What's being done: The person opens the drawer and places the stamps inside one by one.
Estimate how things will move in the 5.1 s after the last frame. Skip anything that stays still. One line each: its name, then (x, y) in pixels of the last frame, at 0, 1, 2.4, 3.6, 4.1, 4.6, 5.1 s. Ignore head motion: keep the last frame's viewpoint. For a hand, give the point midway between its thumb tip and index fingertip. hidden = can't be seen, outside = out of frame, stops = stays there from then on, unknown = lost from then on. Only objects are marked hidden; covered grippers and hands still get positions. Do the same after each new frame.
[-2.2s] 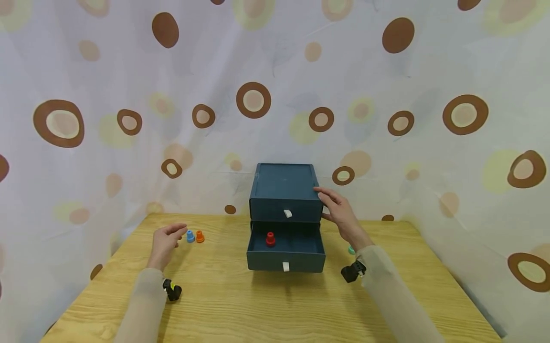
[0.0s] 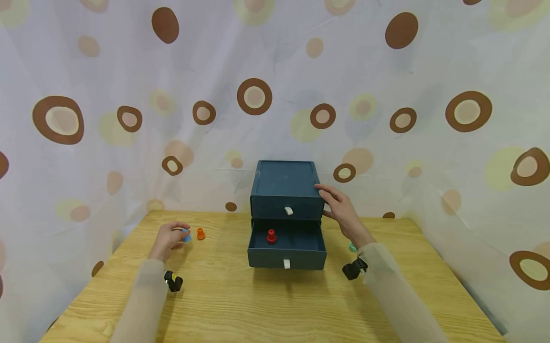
blue stamp: (187, 235) (210, 224) (239, 215) (272, 225) (279, 228) (286, 231) (288, 234)
left hand: (199, 227) (221, 215) (248, 207) (281, 217) (289, 220) (295, 224) (297, 229)

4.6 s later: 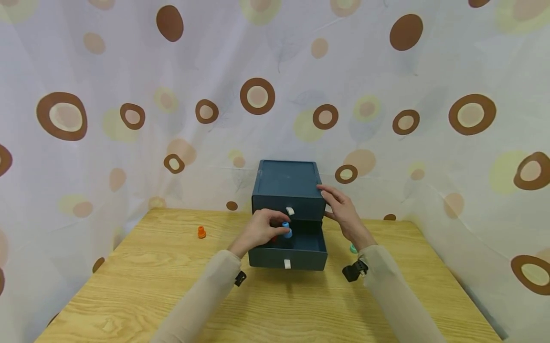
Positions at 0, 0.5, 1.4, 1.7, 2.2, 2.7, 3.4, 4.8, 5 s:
left hand: (296, 224) (298, 229) (295, 228) (295, 226) (284, 218) (272, 220) (256, 221) (215, 228) (213, 226)

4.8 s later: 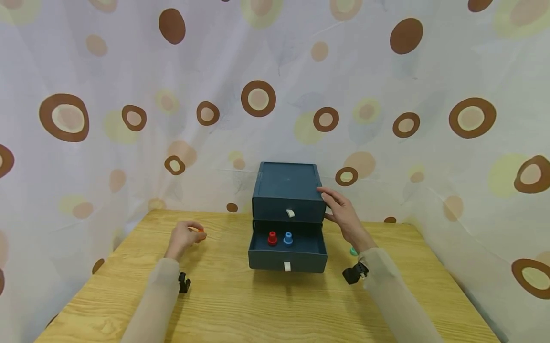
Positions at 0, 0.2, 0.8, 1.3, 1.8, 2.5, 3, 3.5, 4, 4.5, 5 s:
orange stamp: (201, 232) (202, 234) (202, 234) (203, 236) (206, 238) (216, 227) (220, 224) (226, 222) (232, 221) (237, 222) (246, 222)
left hand: (215, 229) (213, 227) (212, 226) (214, 229) (218, 230) (226, 219) (231, 214) (236, 213) (244, 213) (247, 214) (257, 214)

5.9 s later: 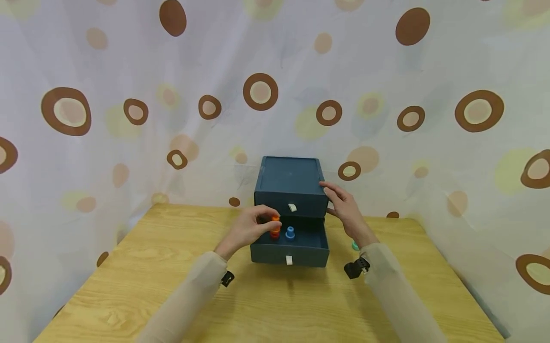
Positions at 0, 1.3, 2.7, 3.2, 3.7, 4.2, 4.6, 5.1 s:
orange stamp: (275, 226) (303, 233) stops
left hand: (286, 220) (313, 228) (306, 226) (303, 231) (304, 242) (303, 256) (303, 263) (301, 261)

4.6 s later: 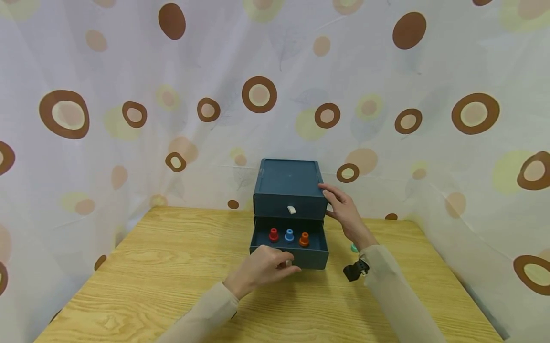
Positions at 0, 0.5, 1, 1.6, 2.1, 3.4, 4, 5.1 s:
dark blue drawer with white tab: (293, 255) (293, 255) (294, 250) (293, 244) (293, 240) (292, 228) stops
left hand: (302, 265) (300, 263) (300, 256) (300, 249) (301, 242) (299, 229) (297, 230) (281, 203)

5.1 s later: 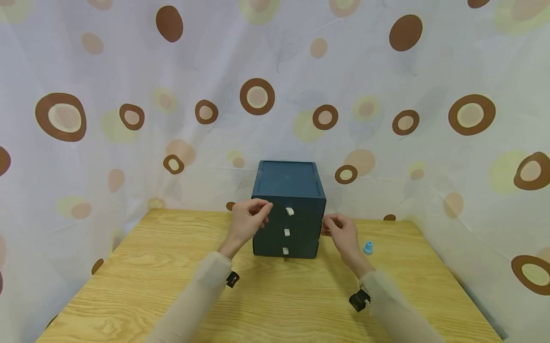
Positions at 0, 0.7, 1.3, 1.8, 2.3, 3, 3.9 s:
dark blue drawer with white tab: (285, 248) (285, 248) (285, 248) (284, 248) (284, 248) (283, 254) (284, 261)
left hand: (279, 205) (266, 188) stops
right hand: (327, 216) (310, 239) (301, 247) (292, 249) (290, 248) (289, 254) (289, 263)

